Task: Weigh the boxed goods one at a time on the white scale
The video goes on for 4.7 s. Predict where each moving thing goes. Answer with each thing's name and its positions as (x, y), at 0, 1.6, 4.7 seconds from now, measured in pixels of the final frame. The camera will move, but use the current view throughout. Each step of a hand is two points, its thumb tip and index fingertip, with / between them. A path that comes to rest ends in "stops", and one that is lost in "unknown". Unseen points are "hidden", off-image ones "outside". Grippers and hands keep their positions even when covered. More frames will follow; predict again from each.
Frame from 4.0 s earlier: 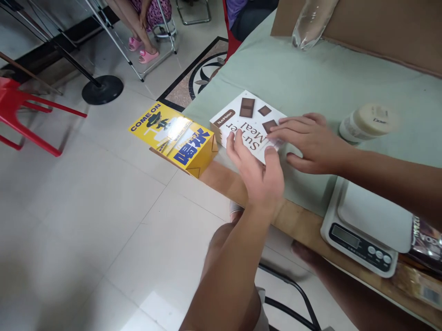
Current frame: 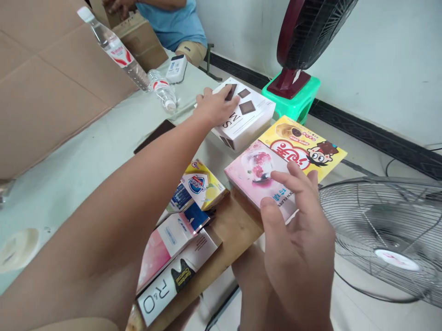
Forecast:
right hand: (263, 197)/(263, 177) outside (293, 242)/(298, 212)

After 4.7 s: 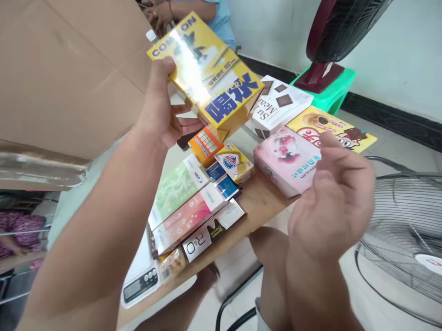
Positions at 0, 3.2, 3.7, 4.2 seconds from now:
right hand: (308, 177)/(313, 154) (234, 196)/(224, 195) (236, 194)/(225, 189) (234, 195)/(232, 173)

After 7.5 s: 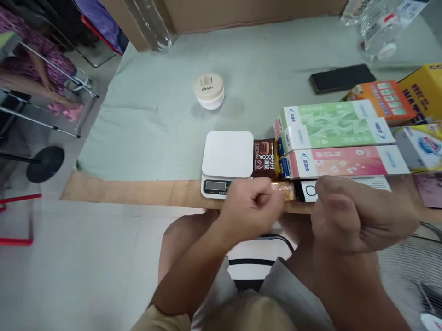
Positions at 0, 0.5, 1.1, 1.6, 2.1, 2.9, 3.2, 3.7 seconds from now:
pink toothpaste box: (345, 162) (345, 162) (344, 158) (319, 157) (222, 158) (155, 179) (147, 192) (155, 191)
left hand: (276, 192)/(251, 208) (321, 209)/(303, 214) (298, 176)/(294, 157) (262, 174)/(246, 167) (196, 174)/(186, 189) (118, 181)/(119, 169) (116, 187)/(122, 180) (131, 189)/(130, 182)

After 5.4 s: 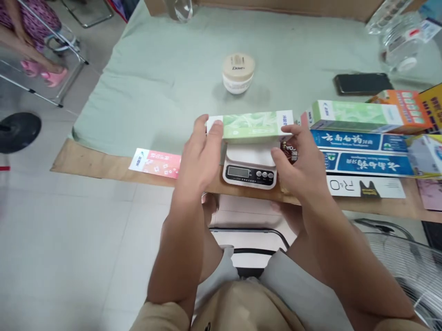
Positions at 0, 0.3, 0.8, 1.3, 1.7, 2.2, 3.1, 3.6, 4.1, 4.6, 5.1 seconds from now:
green toothpaste box: (250, 125) (254, 129) (237, 119) (170, 143) (179, 147) (183, 149) stops
green toothpaste box: (357, 115) (357, 115) (357, 115) (357, 115) (357, 115) (357, 115) (357, 115) (357, 115) (356, 99) (264, 115) (258, 117)
left hand: (208, 120)/(205, 115) (211, 122)/(207, 122) (183, 113)/(201, 132) (115, 133)/(140, 153) (141, 139)/(147, 144) (154, 148)/(150, 145) (127, 137)/(126, 136) (329, 142)/(320, 130) (368, 116)/(329, 96) (234, 118)/(233, 117) (227, 114)/(218, 114)
right hand: (268, 150)/(272, 131) (284, 144)/(291, 119) (267, 160)/(267, 128) (200, 182)/(192, 162) (193, 183)/(199, 151) (200, 187)/(204, 157) (211, 183)/(212, 148) (369, 128)/(380, 109) unknown

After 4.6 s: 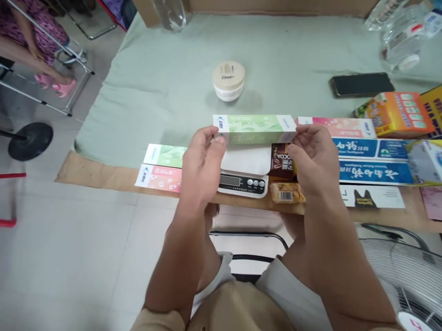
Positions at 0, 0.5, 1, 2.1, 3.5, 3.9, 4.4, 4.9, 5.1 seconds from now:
green toothpaste box: (254, 127) (248, 129) (186, 119) (183, 140) (185, 135) stops
pink toothpaste box: (336, 127) (336, 127) (336, 127) (336, 127) (347, 121) (343, 121) (403, 63) (250, 144) (240, 145)
left hand: (220, 135)/(221, 130) (215, 127)/(209, 125) (137, 105)/(155, 114) (146, 134)/(146, 139) (324, 131)/(309, 126) (319, 135)/(310, 126) (342, 112)/(330, 101) (252, 172)/(248, 170) (242, 168)/(239, 170)
right hand: (286, 148)/(293, 132) (283, 148)/(293, 127) (224, 161)/(221, 135) (210, 158)/(208, 149) (382, 144)/(367, 141) (364, 143)/(351, 142) (359, 141)/(358, 129) (255, 164)/(255, 144) (248, 161)/(247, 147)

